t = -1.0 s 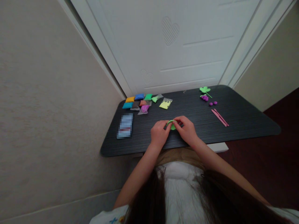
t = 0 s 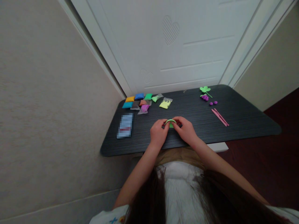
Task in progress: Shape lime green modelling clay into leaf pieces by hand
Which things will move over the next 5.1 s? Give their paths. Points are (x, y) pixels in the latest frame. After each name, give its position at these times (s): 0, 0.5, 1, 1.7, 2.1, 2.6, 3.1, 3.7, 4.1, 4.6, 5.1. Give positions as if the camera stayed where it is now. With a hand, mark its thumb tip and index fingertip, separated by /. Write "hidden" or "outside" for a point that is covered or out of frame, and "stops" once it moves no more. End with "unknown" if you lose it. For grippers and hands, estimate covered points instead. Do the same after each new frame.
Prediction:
lime green clay piece: (171, 123) (171, 124) (172, 125) (171, 122) (172, 127) (186, 145) (181, 145) (170, 120) (164, 113) (163, 114) (163, 115)
left hand: (169, 123)/(169, 122) (170, 124)/(170, 122) (170, 124)/(171, 123) (168, 125)/(169, 120) (168, 128)/(170, 124) (168, 139)/(173, 130) (173, 141)/(178, 135) (166, 116)/(170, 116) (162, 107)/(165, 109) (160, 109)/(162, 111) (161, 109)/(163, 112)
right hand: (174, 123)/(172, 121) (175, 124)/(172, 121) (175, 124)/(171, 122) (176, 126)/(172, 119) (177, 129)/(174, 122) (188, 141)/(189, 134) (184, 144)/(186, 135) (174, 117)/(172, 115) (168, 112)/(168, 112) (166, 113)/(165, 114) (167, 114)/(166, 114)

